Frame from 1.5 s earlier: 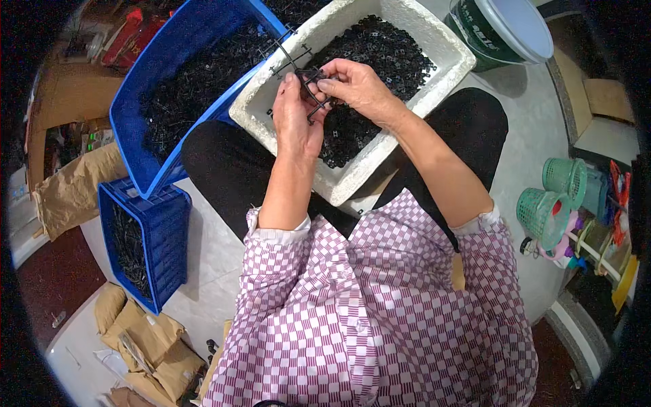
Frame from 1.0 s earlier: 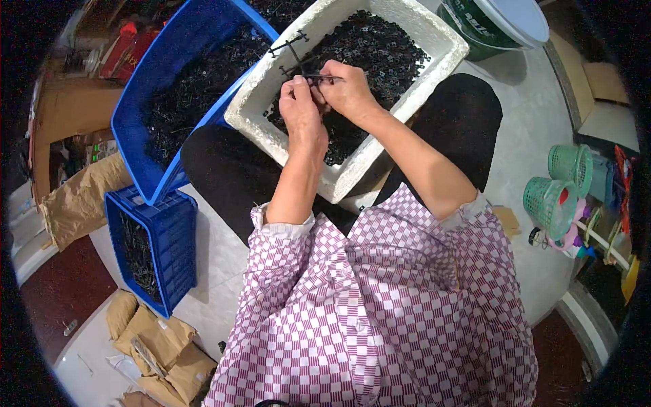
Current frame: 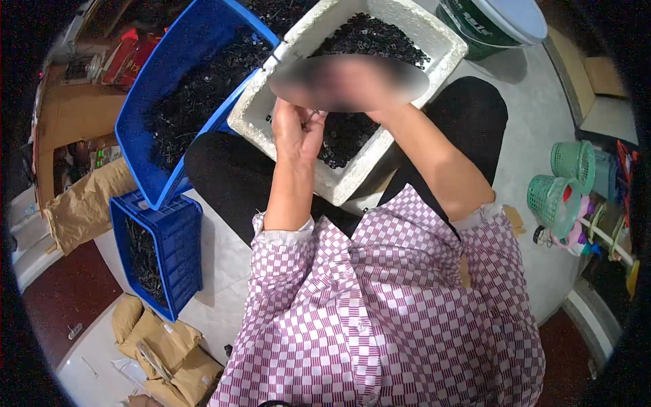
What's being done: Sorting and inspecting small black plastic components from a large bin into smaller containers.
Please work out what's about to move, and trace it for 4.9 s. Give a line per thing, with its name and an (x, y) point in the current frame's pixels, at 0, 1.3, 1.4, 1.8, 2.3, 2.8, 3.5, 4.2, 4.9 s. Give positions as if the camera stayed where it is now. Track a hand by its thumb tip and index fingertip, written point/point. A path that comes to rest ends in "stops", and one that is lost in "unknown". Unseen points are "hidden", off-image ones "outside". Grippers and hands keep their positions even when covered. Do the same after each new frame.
black plastic sprue: (295, 71) outside hidden hidden hidden hidden hidden hidden hidden
bunch of black plastic sprues with clips: hidden hidden hidden hidden hidden (222, 104) (149, 110) (332, 65) (303, 64)
left hand: (287, 82)/(301, 87) (277, 1)/(278, 6) outside (182, 40)/(188, 42) (195, 126)/(196, 126) (224, 102)/(219, 94) (138, 97)/(137, 102) (286, 56)/(286, 52) (275, 65)/(280, 60)
right hand: (338, 65)/(332, 65) (330, 107)/(322, 101) (338, 111)/(331, 107) (349, 130)/(345, 126) (352, 142)/(342, 134) (356, 147)/(342, 135) (344, 131)/(338, 124) (356, 43)/(333, 44) (355, 46)/(344, 57)

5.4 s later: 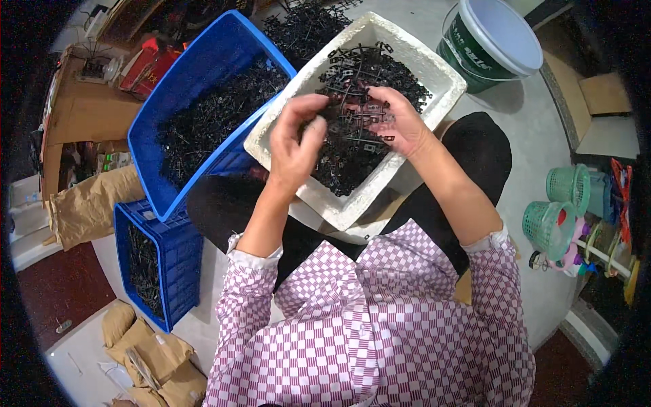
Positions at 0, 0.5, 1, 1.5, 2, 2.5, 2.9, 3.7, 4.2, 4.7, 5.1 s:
bunch of black plastic sprues with clips: (353, 102) (340, 118) (331, 126) (284, 101) (339, 102) (336, 125) (340, 121) (337, 117) (332, 107) (304, 112) (304, 115)
left hand: (333, 130)/(328, 109) (330, 116)/(319, 113) (302, 100)/(295, 108) (281, 96)/(272, 106) (323, 102)/(306, 90) (328, 104)/(337, 107) (331, 104)/(338, 106) (335, 104)/(341, 109) (332, 98)/(337, 101) (297, 104)/(305, 109) (292, 102)/(302, 107)
right hand: (371, 87)/(357, 89) (341, 131)/(333, 120) (351, 110)/(346, 103) (383, 78)/(389, 65) (354, 79)/(346, 84) (334, 100)/(336, 105) (343, 84)/(343, 91) (346, 86)/(347, 89) (346, 77)/(340, 83) (372, 69)/(354, 81) (330, 105)/(329, 111)

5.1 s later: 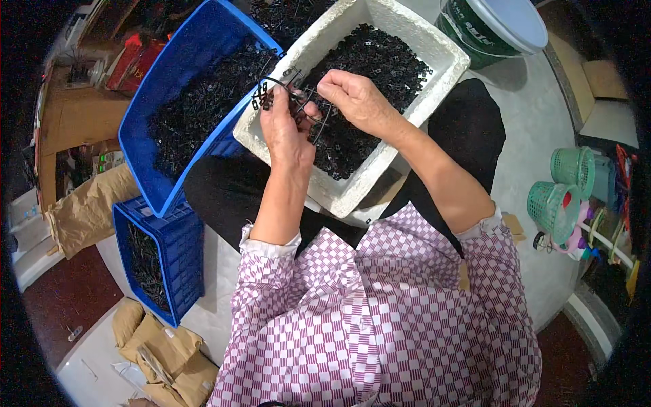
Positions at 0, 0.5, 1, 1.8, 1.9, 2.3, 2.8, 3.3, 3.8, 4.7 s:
bunch of black plastic sprues with clips: (292, 99) (287, 98) (278, 106) (284, 106) (283, 105) (294, 96) (288, 98) (295, 93) (299, 97) (300, 90)
left hand: (279, 85)/(290, 90) (278, 88)/(292, 91) (261, 94)/(275, 95) (275, 96)/(283, 94) (274, 94)/(283, 92) (285, 89)/(297, 91) (276, 87)/(287, 92) (289, 85)/(300, 91) (292, 90)/(306, 94) (298, 84)/(307, 91)
right hand: (319, 86)/(319, 92) (361, 46)/(358, 53) (312, 108)/(310, 107) (303, 111)/(300, 106) (302, 110)/(300, 107) (326, 86)/(327, 83) (307, 103)/(303, 97) (321, 107)/(320, 100) (332, 98)/(329, 89) (323, 91)/(322, 94)

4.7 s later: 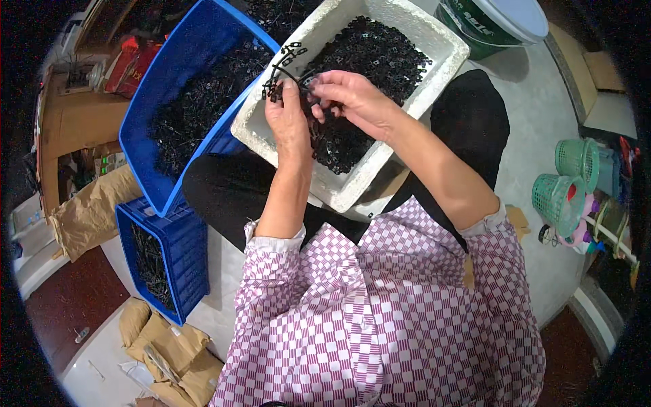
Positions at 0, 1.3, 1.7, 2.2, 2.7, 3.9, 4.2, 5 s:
bunch of black plastic sprues with clips: (295, 83) (317, 93) (325, 98) (314, 111) (334, 110) (324, 122) (304, 106) hidden
left hand: (293, 77)/(302, 84) (313, 90)/(321, 101) (327, 88)/(330, 99) (317, 100)/(318, 108) (339, 105)/(333, 112) (322, 103)/(328, 116) (295, 98)/(308, 101) (279, 90)/(279, 64)
right hand: (319, 84)/(317, 87) (338, 55)/(334, 63) (350, 48)/(348, 52) (354, 52)/(350, 58) (364, 43)/(358, 49) (342, 69)/(342, 60) (341, 67)/(343, 51) (345, 82)/(349, 92)

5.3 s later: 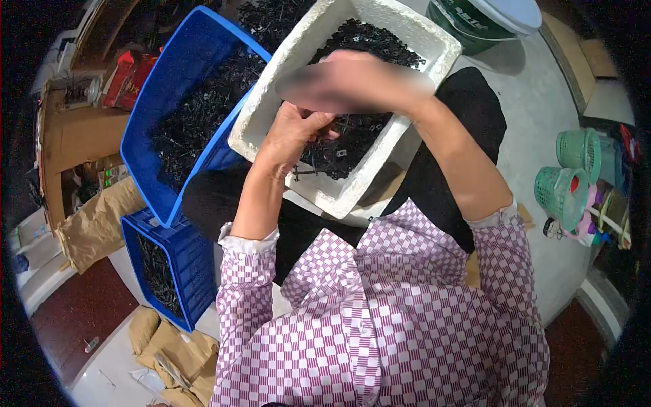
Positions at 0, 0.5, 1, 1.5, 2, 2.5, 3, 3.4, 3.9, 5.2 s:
black plastic sprue with clips: (317, 127) (313, 101) (315, 88) (303, 89) (308, 78) (318, 85) (323, 103) (294, 96) (293, 99) (314, 71)
left hand: (336, 108)/(334, 85) (316, 79)/(309, 65) (293, 65)/(304, 67) (281, 72)/(293, 74) (292, 70)/(306, 72) (308, 75)/(316, 80) (303, 77)/(314, 86) (264, 78)/(276, 81) (265, 75)/(277, 82) (274, 79)/(295, 79)
right hand: (326, 73)/(328, 85) (332, 43)/(326, 58) (325, 44)/(325, 50) (347, 31)/(338, 42) (311, 68)/(311, 72) (328, 56)/(327, 68) (364, 28)/(360, 35) (308, 90)/(304, 87) (335, 63)/(334, 64) (330, 58)/(332, 63)

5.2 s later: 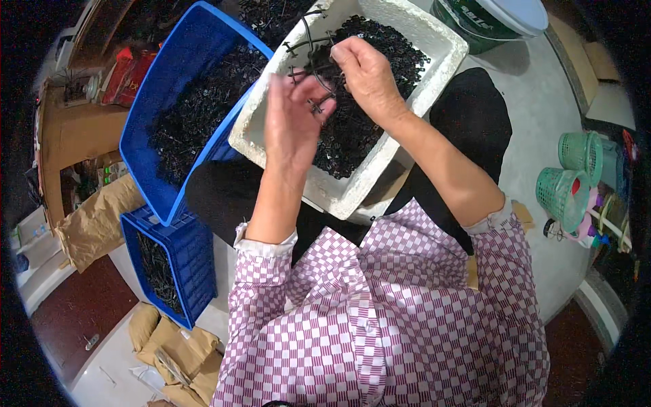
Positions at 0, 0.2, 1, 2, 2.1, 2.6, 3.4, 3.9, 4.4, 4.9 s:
black plastic sprue with clips: (315, 67) (309, 69) (294, 65) (301, 65) (304, 67) (292, 64) (290, 66) (302, 63) (312, 69) (272, 69)
left hand: (273, 75)/(295, 75) (306, 78)/(321, 82) (293, 72)/(299, 80) (296, 70)/(300, 75) (299, 72)/(300, 76) (290, 74)/(293, 77) (283, 68)/(288, 75) (293, 67)/(297, 75) (302, 72)/(306, 79) (270, 73)/(275, 79)
right hand: (332, 53)/(334, 59) (330, 57)/(334, 59) (338, 41)/(336, 48) (315, 87)/(315, 79) (315, 86)/(316, 78) (309, 87)/(301, 84) (320, 69)/(312, 83) (332, 51)/(332, 61) (317, 75)/(314, 84) (326, 69)/(328, 68)

